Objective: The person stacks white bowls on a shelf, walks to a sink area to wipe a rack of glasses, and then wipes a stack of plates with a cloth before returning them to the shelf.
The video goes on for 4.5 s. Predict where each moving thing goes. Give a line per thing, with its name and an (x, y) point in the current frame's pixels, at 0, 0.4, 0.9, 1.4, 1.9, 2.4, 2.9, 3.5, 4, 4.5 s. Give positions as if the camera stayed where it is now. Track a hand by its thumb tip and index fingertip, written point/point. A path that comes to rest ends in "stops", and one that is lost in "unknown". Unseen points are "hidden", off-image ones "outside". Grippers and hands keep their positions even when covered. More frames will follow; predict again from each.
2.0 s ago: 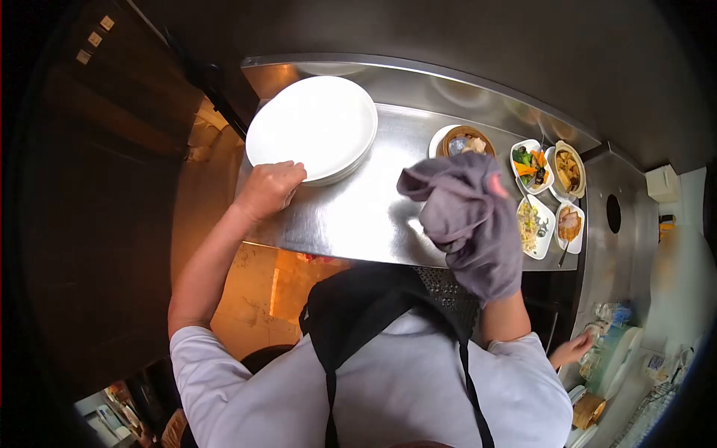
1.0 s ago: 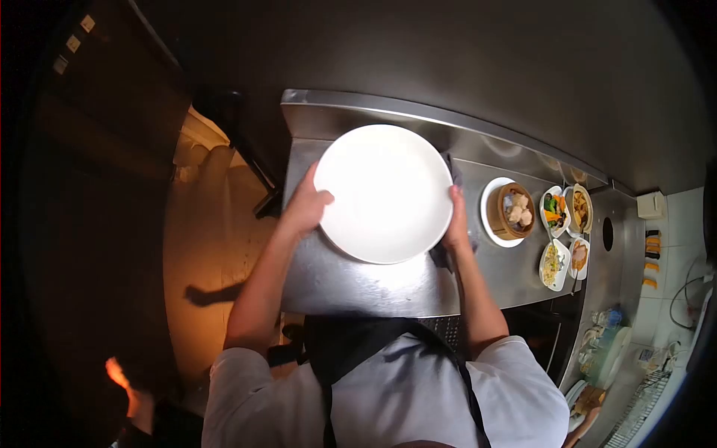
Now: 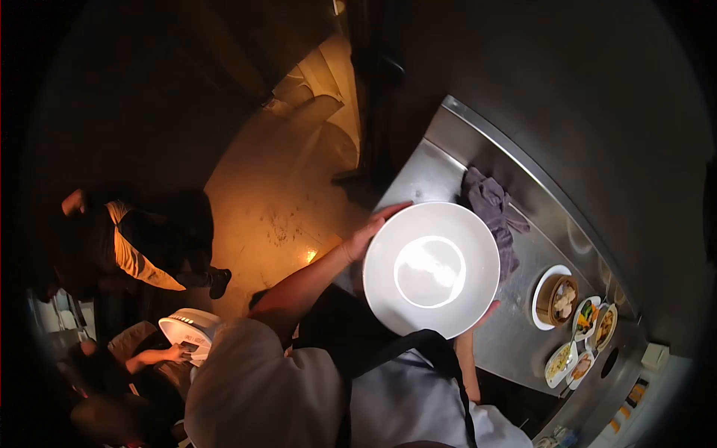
stack of large white bowls: (431, 270) (358, 226) (213, 105) (181, 89) (174, 49) (197, 11) outside outside outside outside
left hand: (383, 218)/(409, 204) (282, 178)/(327, 154) (164, 109)/(184, 88) (148, 103)/(156, 95) (143, 60)/(161, 55) (175, 13)/(194, 7) outside outside outside outside
right hand: (501, 303)/(481, 276) (466, 291)/(447, 251) (289, 71)/(283, 73) (222, 32)/(220, 42) (215, 19)/(212, 28) outside outside outside outside outside

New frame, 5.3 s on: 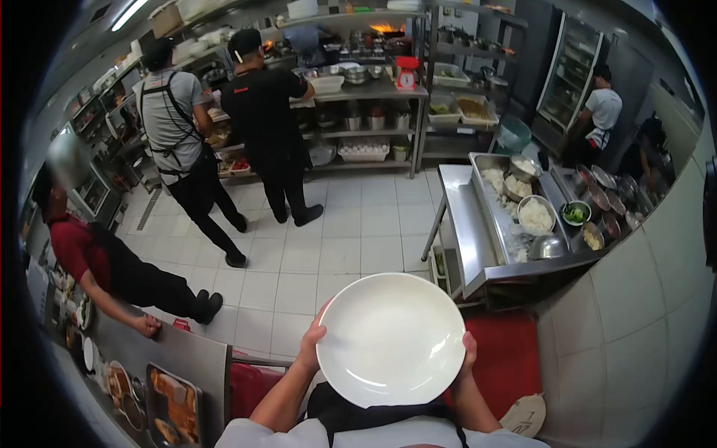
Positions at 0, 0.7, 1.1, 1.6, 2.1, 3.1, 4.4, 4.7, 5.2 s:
stack of large white bowls: (391, 339) (383, 301) (382, 295) (290, 240) (206, 178) (163, 113) (176, 42) stops
left hand: (325, 328)/(342, 302) (333, 263)/(361, 251) (324, 269)/(347, 251) (238, 226)/(259, 215) (176, 185)/(190, 183) (148, 122)/(148, 123) (159, 42)/(166, 38) (163, 42)/(169, 38) (166, 42)/(170, 40)
right hand: (472, 334)/(445, 320) (461, 323)/(442, 300) (464, 300)/(439, 286) (360, 229)/(346, 228) (233, 160)/(242, 157) (177, 101)/(179, 101) (182, 29)/(178, 32) (183, 29)/(179, 34) (187, 30)/(184, 36)

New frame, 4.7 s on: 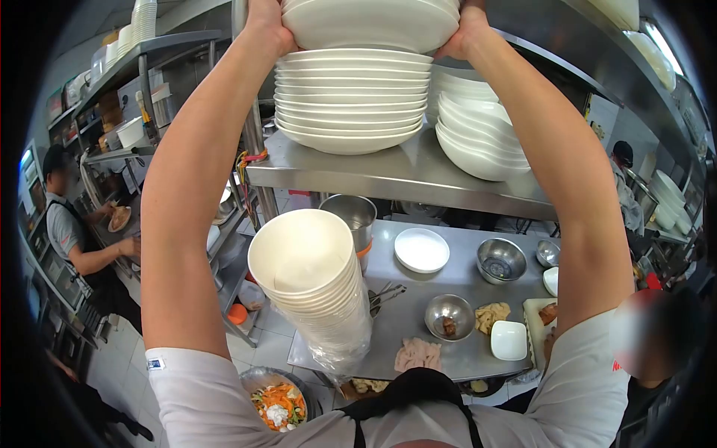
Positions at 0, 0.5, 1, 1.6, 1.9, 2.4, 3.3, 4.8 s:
stack of large white bowls: (371, 22) (364, 40) (363, 43) hidden hidden hidden hidden hidden
left hand: outside outside outside/(316, 7) (268, 444)/(276, 444) outside outside outside unknown
right hand: outside (440, 0)/(395, 14) (430, 5)/(398, 13) (414, 16)/outside outside (341, 442)/(350, 438) outside unknown

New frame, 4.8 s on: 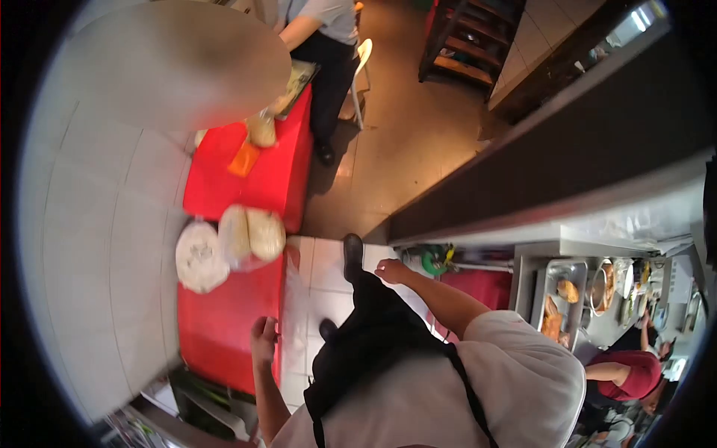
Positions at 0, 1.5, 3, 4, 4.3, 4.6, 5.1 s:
left hand: (273, 319)/(277, 326) (610, 87)/(611, 92) (617, 78)/(615, 83) unknown
right hand: (372, 274)/(376, 271) (596, 127)/(597, 126) (595, 82)/(594, 82) unknown

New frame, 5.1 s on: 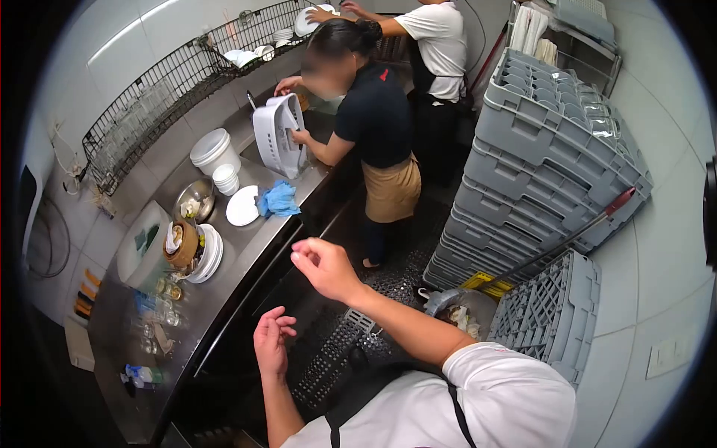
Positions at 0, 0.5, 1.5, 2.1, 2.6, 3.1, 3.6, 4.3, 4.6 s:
stack of white plates: hidden hidden hidden hidden (479, 24) (417, 106) (405, 114) (404, 114) (412, 118)
left hand: (270, 317)/(282, 310) (293, 318)/(304, 313) (308, 314)/(319, 311) (342, 216)/(391, 203) (405, 35)/(443, 54) (374, 77)/(394, 79) (357, 83)/(390, 89) (356, 85)/(390, 92) (361, 92)/(396, 98)
right hand: (296, 255)/(298, 254) (336, 256)/(343, 260) (366, 262)/(371, 264) (475, 185)/(465, 184) (568, 56)/(557, 72) (455, 105)/(466, 97) (452, 101)/(447, 94) (439, 118)/(437, 109) (447, 125)/(447, 116)

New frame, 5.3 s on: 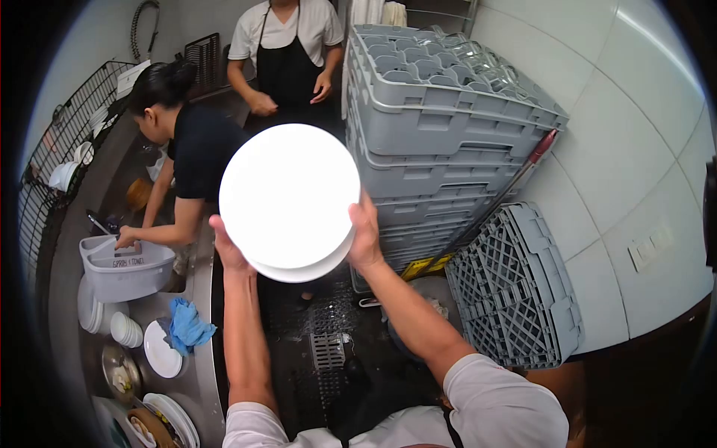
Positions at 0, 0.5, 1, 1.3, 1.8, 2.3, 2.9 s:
stack of white plates: (290, 203) (297, 266) (349, 314) (443, 392) (521, 423) (578, 444) (631, 415)
left hand: (211, 221)/(250, 191) (224, 295)/(254, 251) (270, 339)/(297, 294) (369, 401)/(382, 359) (496, 376)/(496, 374) (591, 420)/(582, 415) (639, 391)/(631, 399)
right hand: (350, 206)/(343, 172) (358, 277)/(345, 233) (413, 330)/(394, 287) (498, 417)/(486, 365) outside/(559, 422) outside (629, 431)/(628, 422)

